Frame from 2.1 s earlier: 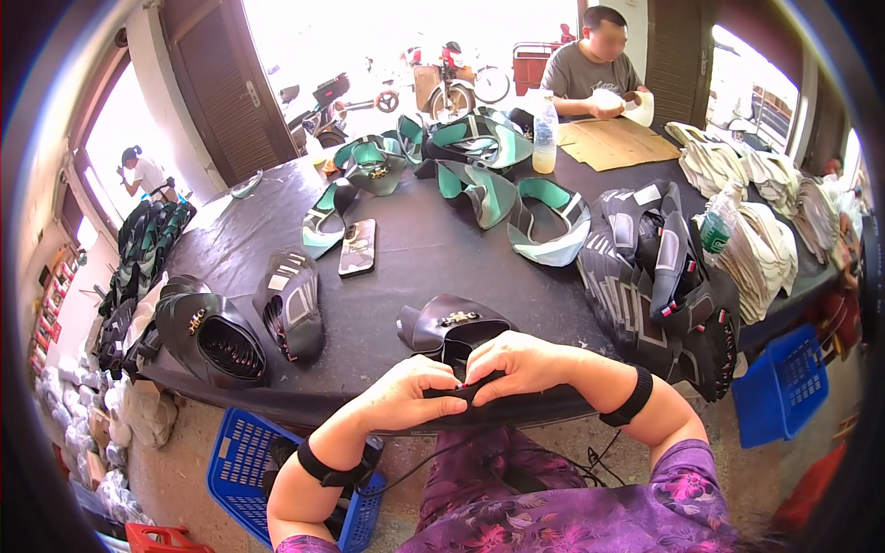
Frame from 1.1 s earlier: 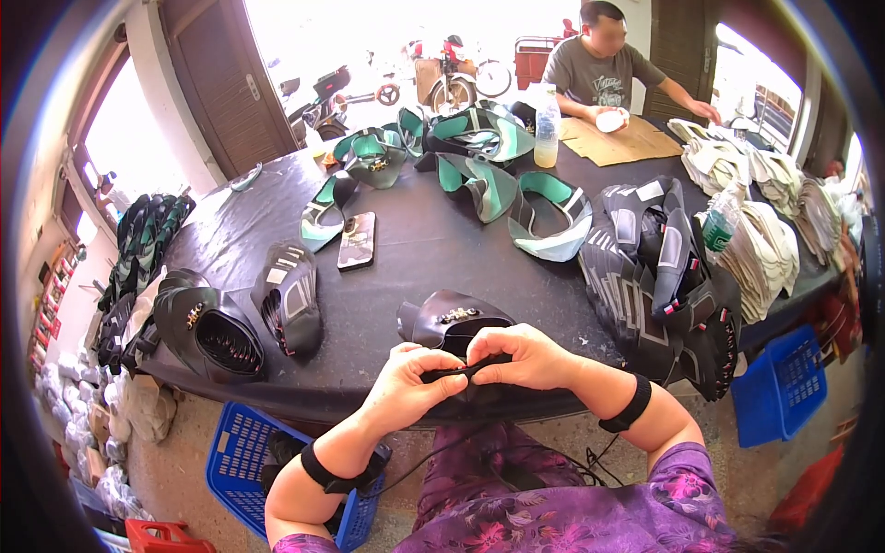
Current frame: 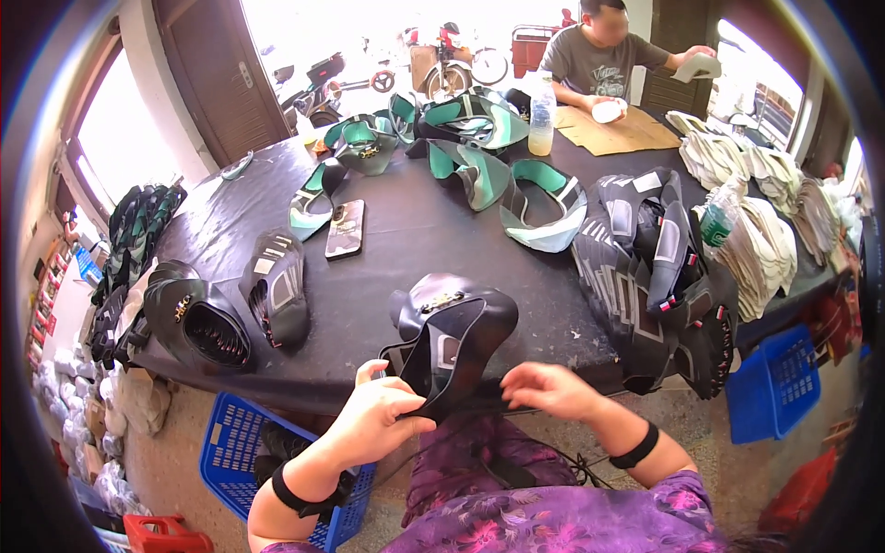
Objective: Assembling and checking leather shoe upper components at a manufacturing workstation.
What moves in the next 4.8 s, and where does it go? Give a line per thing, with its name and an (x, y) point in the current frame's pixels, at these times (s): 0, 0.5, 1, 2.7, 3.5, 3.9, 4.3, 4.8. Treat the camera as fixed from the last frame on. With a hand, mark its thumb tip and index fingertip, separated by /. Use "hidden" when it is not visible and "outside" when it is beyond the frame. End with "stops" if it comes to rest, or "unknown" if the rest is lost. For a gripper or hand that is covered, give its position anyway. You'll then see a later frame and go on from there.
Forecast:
black leather shoe upper with gold buckle: (449, 343) (466, 371) (467, 379) (471, 352) (465, 334) (462, 338) stops
left hand: (430, 431)/(419, 416) (433, 468)/(422, 454) (428, 446)/(408, 448) (457, 455)/(435, 454) (448, 439)/(427, 443) (439, 438)/(418, 438) (430, 417)/(427, 413) (435, 423)/(430, 419)
right hand: (512, 397)/(502, 388) (467, 358)/(439, 361) (497, 360)/(478, 340) (515, 357)/(502, 348) (504, 311)/(498, 302) (470, 419)/(444, 390) (461, 408)/(457, 393) (472, 396)/(463, 384)

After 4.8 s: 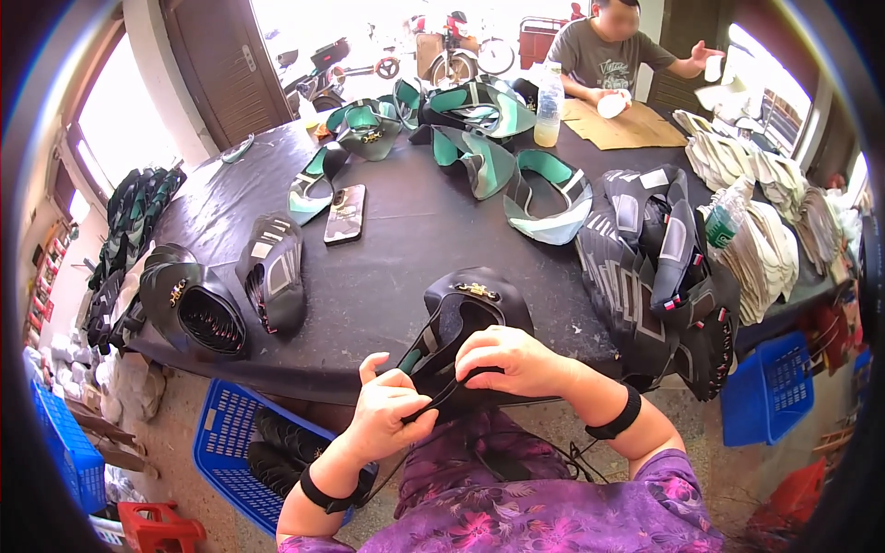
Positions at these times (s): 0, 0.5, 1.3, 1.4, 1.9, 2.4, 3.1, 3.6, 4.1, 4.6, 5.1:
black leather shoe upper with gold buckle: (460, 332) (467, 338) (477, 345) (476, 346) (478, 331) (460, 319) (463, 315) (464, 321) (476, 336) (495, 329) (504, 336)
left hand: (433, 415)/(427, 411) (444, 426)/(438, 422) (455, 439)/(445, 436) (455, 439)/(445, 436) (450, 423)/(441, 421) (463, 408)/(453, 407) (456, 420)/(463, 387) (458, 396)/(462, 359) (484, 390)/(478, 386) (508, 367)/(501, 361) (497, 391)/(503, 371)
right hand: (471, 389)/(462, 376) (479, 399)/(473, 391) (512, 379)/(516, 373) (511, 389)/(516, 383) (572, 358)/(585, 356) (559, 375)/(562, 346) (485, 429)/(474, 386) (486, 428)/(498, 410) (525, 436)/(530, 417) (538, 428)/(551, 412) (558, 408)/(567, 396)

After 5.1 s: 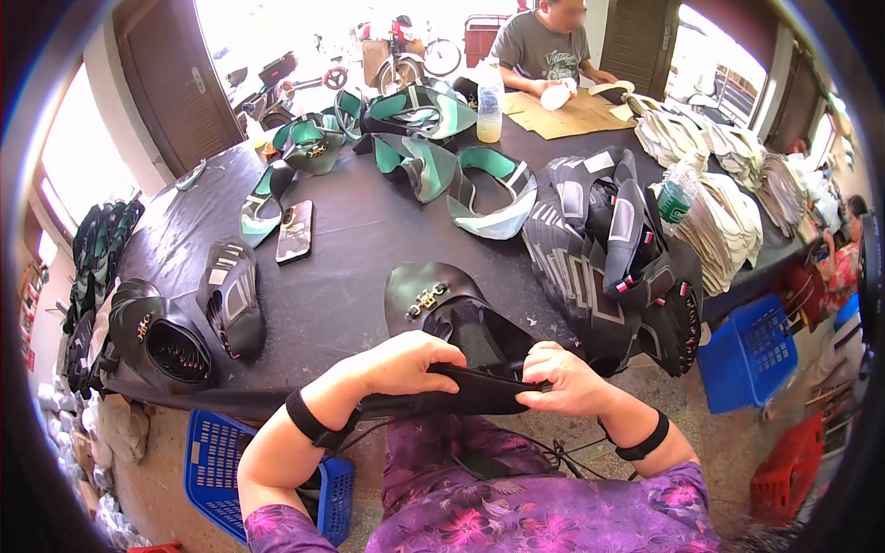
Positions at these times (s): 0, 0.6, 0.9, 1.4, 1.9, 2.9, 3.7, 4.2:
black leather shoe upper with gold buckle: (456, 336) (460, 335) (482, 323) (458, 331) (454, 335) (461, 370) (423, 369) (427, 315)
left hand: (456, 391)/(460, 371) (469, 398)/(483, 366) (452, 362)/(461, 310) (422, 345)/(438, 337) (418, 336)/(424, 320) (408, 360)/(425, 323) (359, 335)/(381, 318) (416, 400)/(427, 361)
right hand: (521, 402)/(529, 389) (527, 408)/(519, 387) (489, 394)/(479, 374) (475, 413)/(470, 368) (472, 416)/(467, 378) (528, 363)/(475, 346) (497, 364)/(444, 358) (471, 394)/(436, 357)

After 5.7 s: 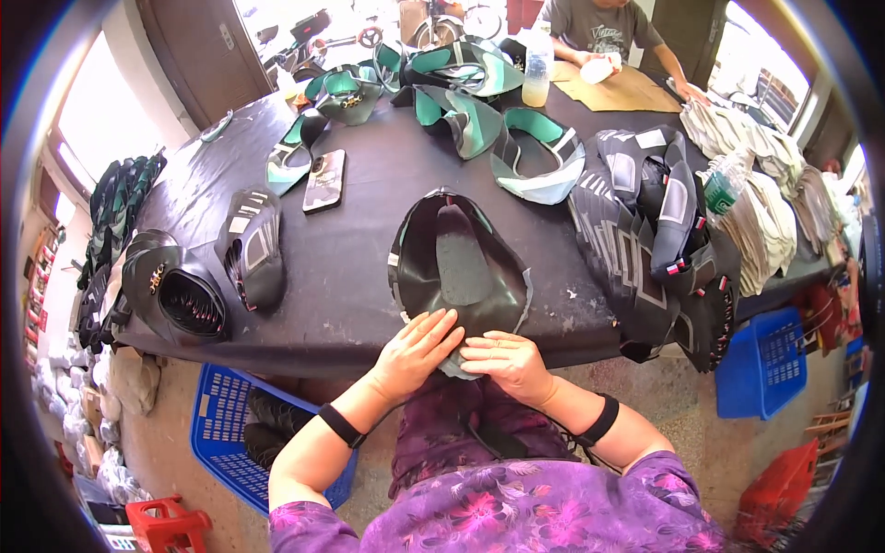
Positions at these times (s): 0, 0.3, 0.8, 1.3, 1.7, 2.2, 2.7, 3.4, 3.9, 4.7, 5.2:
black leather shoe upper with gold buckle: (458, 276) (468, 283) (485, 288) (492, 248) (478, 265) (360, 238) (189, 299) (124, 244) (183, 304) (192, 300) (182, 292)
left hand: (440, 355)/(459, 329) (448, 360)/(469, 341) (447, 238)/(455, 212) (450, 372)/(457, 316) (407, 375)/(411, 345) (336, 385)/(339, 361) (259, 345)/(248, 338) (132, 268)/(119, 263) (260, 338)/(241, 329) (262, 330)/(246, 321) (258, 330)/(235, 297)
right hand: (480, 363)/(465, 359) (499, 363)/(481, 338) (524, 292)/(518, 276) (534, 214)/(513, 214) (540, 211)/(518, 207) (477, 193)/(459, 150) (495, 295)/(486, 281) (488, 336)/(477, 327) (492, 336)/(481, 329) (491, 338)/(484, 332) (485, 338)/(478, 334)

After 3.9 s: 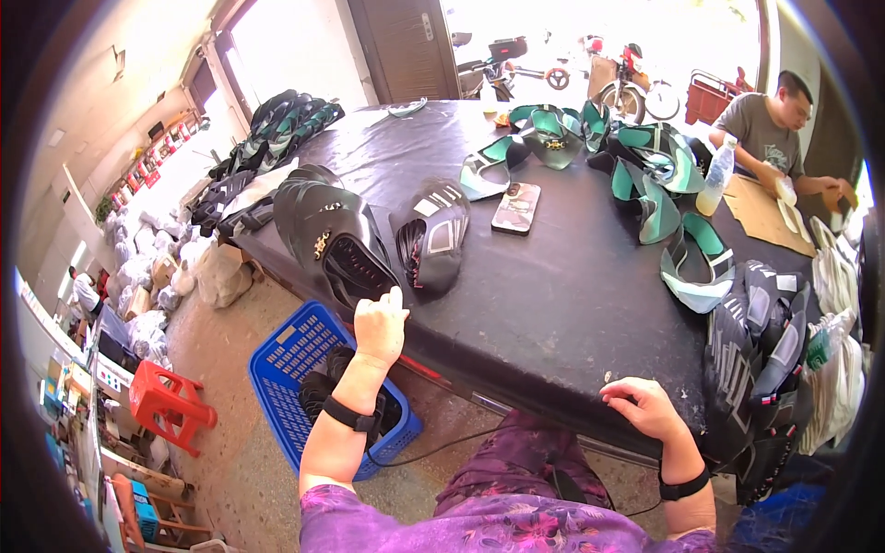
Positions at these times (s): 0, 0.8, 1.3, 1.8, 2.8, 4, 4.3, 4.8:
black leather shoe upper with gold buckle: (346, 249) (350, 249) (342, 238) (339, 244) (339, 244) (383, 241) (395, 236) (392, 240)
stack of black leather shoe uppers: (328, 231) (328, 231) (328, 231) (328, 231) (328, 231) (340, 221) (350, 213) (346, 210)
left hand: (406, 314)/(394, 298) (405, 307)/(395, 293) (399, 305)/(394, 268) (400, 303)/(384, 263) (268, 332)/(288, 332) (314, 218)/(325, 230) (307, 209)/(325, 214) (300, 192)/(327, 188)
right hand: (611, 402)/(605, 393) (608, 404)/(606, 396) (604, 401)/(600, 396) (614, 388)/(609, 384) (593, 384)/(592, 352) (421, 263)/(422, 257) (428, 263)/(426, 259) (433, 265)/(428, 268)

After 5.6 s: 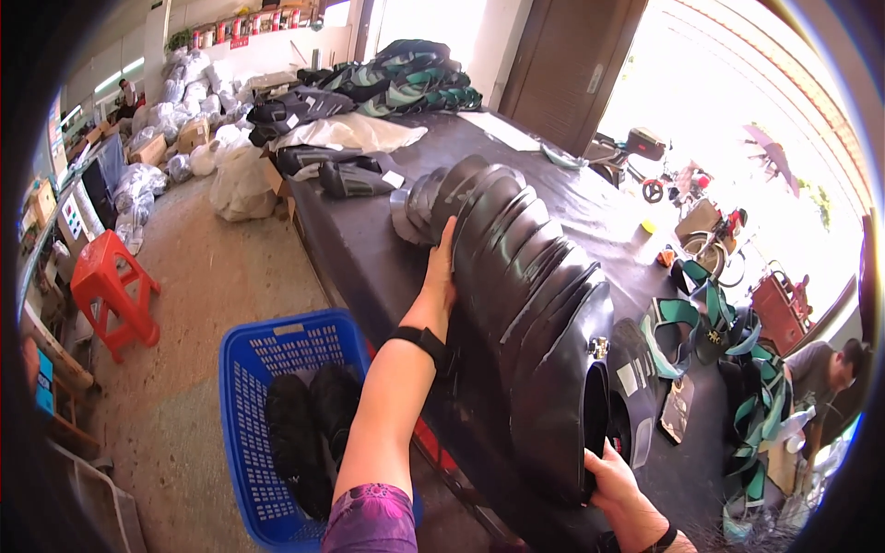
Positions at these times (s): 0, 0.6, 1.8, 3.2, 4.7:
black leather shoe upper with gold buckle: (567, 394) (467, 512) (378, 488) (361, 478) hidden
stack of black leather shoe uppers: (526, 297) (370, 407) (342, 411) (347, 431) hidden
dark shoe upper with green lining: (751, 394) hidden hidden hidden (732, 441)
left hand: (449, 217)/(473, 221) (254, 314)/(302, 307) (293, 407)/(309, 409) (331, 443)/(337, 441) (698, 492)/(714, 472)
right hand: (576, 446)/(577, 426) outside/(500, 509) (396, 527)/(403, 493) outside/(477, 552) (714, 481)/(711, 480)

